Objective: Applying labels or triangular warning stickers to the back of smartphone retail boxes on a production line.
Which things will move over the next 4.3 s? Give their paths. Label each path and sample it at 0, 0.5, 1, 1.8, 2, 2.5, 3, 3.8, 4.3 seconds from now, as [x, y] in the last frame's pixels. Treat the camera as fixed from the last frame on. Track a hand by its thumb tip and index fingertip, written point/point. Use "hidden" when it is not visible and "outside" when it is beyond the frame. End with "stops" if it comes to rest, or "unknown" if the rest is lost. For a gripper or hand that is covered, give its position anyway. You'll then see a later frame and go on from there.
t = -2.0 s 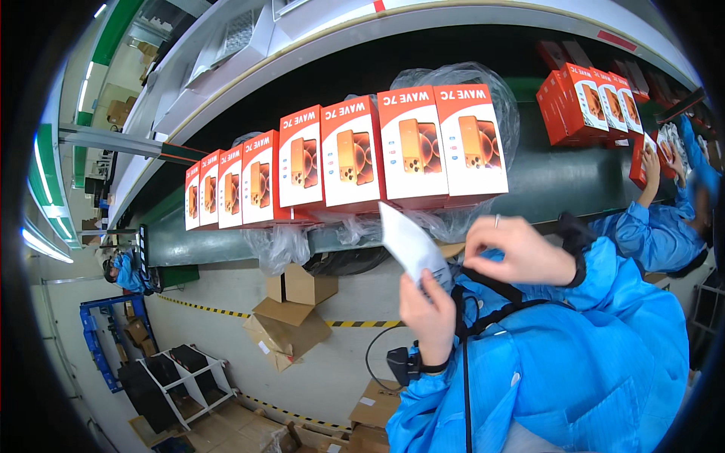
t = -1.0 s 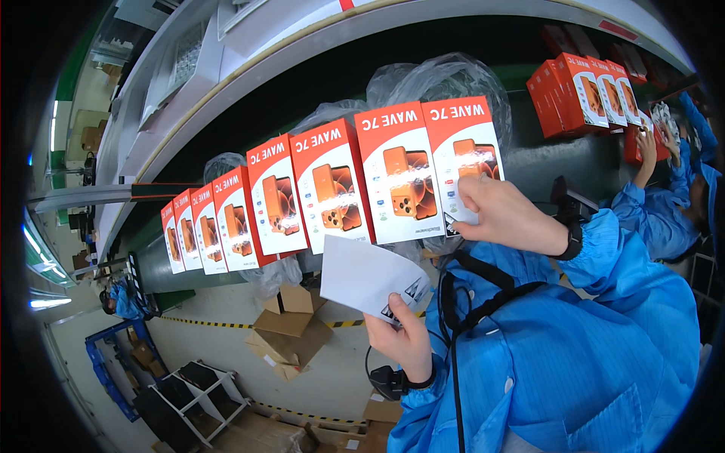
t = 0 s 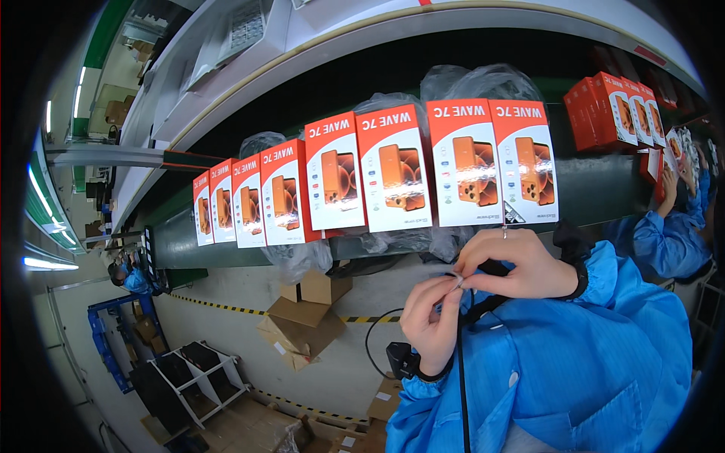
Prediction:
white sticker backing sheet: [444, 272] [362, 259] [366, 253] [366, 258] [332, 261] [326, 252] [322, 259] [318, 213] [322, 209]
black triangular sticker: [459, 277] [444, 218] stops
black triangular sticker: hidden hidden hidden [391, 271] [385, 256] [372, 224] [375, 222] [375, 224] [385, 225]
left hand: [458, 289]/[450, 282] [387, 276]/[378, 276] [391, 273]/[383, 273] [393, 278]/[378, 271] [353, 270]/[342, 270] [347, 267]/[335, 263] [343, 271]/[330, 265] [357, 246]/[355, 219] [377, 218]/[370, 217]
right hand: [472, 288]/[471, 274] [457, 221]/[463, 218] [456, 222]/[464, 217] [409, 277]/[413, 266] [390, 258]/[395, 250] [390, 224]/[396, 220] [394, 225]/[408, 211] [405, 232]/[404, 215] [406, 234]/[406, 217]

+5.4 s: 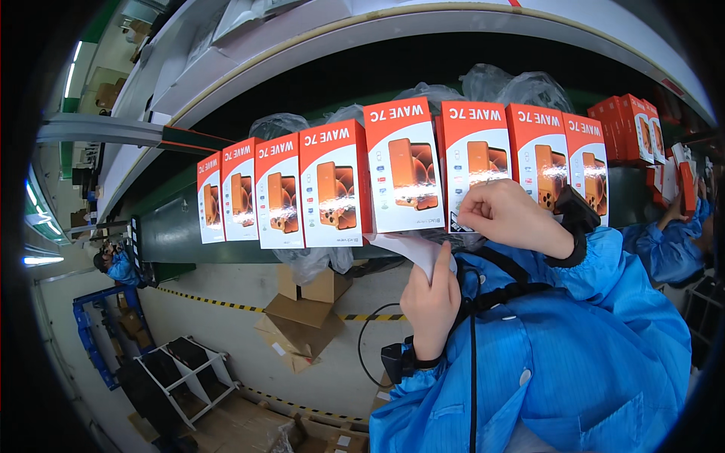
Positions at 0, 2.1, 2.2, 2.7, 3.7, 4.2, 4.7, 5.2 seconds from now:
white sticker backing sheet: [417, 250] [340, 290] [333, 258] [309, 272] [305, 269] [291, 279] [262, 268] [262, 269]
black triangular sticker: hidden [406, 296] [396, 288] [388, 222] stops
black triangular sticker: hidden hidden hidden hidden hidden [326, 283] [305, 271] [317, 240]
left hand: [441, 269]/[445, 246] [407, 304]/[401, 295] [403, 299]/[392, 290] [344, 291]/[337, 289] [344, 291]/[328, 281] [334, 297]/[314, 282] [288, 289]/[282, 283] [283, 286]/[280, 282]
right hand: [466, 221]/[469, 218] [422, 307]/[422, 292] [409, 297]/[411, 285] [402, 219]/[409, 219] [390, 231]/[411, 218] [345, 289]/[339, 273] [319, 276]/[319, 266] [330, 240]/[337, 236]

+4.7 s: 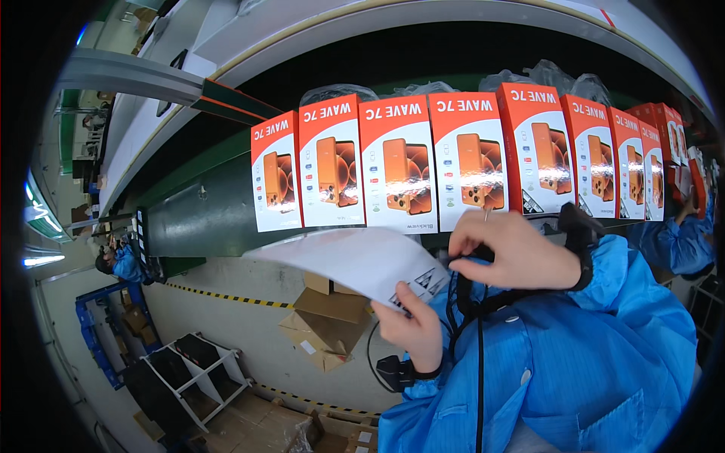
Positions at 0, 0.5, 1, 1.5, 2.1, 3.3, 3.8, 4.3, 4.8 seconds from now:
white sticker backing sheet: [360, 262] [358, 262] [375, 271] [417, 273] [350, 284] [311, 267] [316, 267] [273, 265] [264, 257]
black triangular sticker: [452, 260] [451, 223] [448, 222] [448, 222] [448, 222] [448, 222] [448, 222] [448, 222] hidden
black triangular sticker: hidden hidden hidden [455, 313] [438, 321] [380, 226] [378, 224] [378, 224] hidden
black triangular sticker: hidden hidden hidden hidden hidden hidden [353, 284] [327, 280] [321, 219]
left hand: [403, 285]/[387, 279] [394, 282]/[383, 277] [393, 299]/[374, 287] [443, 319]/[438, 307] [434, 324]/[428, 312] [343, 287]/[331, 279] [344, 291]/[323, 274] [322, 285]/[309, 274] [284, 265]/[277, 261]
right hand: [461, 266]/[461, 254] [462, 223]/[467, 219] [455, 273]/[467, 243] [467, 309]/[464, 294] [449, 322]/[451, 311] [392, 227]/[400, 224] [366, 291]/[358, 272] [338, 290]/[337, 275] [325, 218]/[336, 214]

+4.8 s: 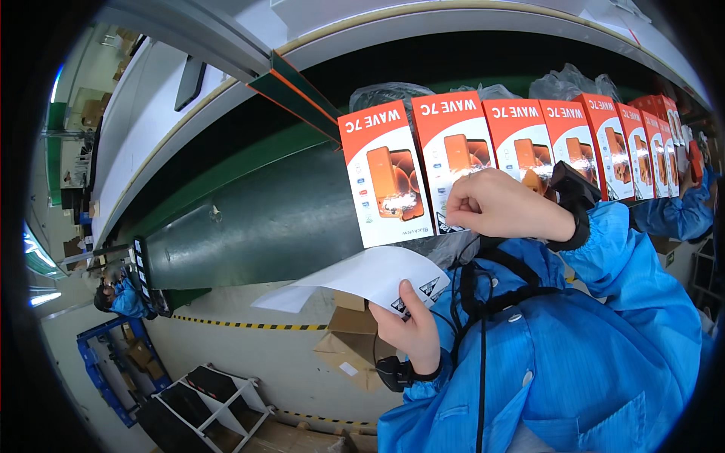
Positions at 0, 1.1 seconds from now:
white sticker backing sheet: [368, 279] [415, 256]
left hand: [401, 283]/[384, 280] [446, 299]/[437, 288]
right hand: [453, 222]/[460, 217] [453, 262]/[467, 233]

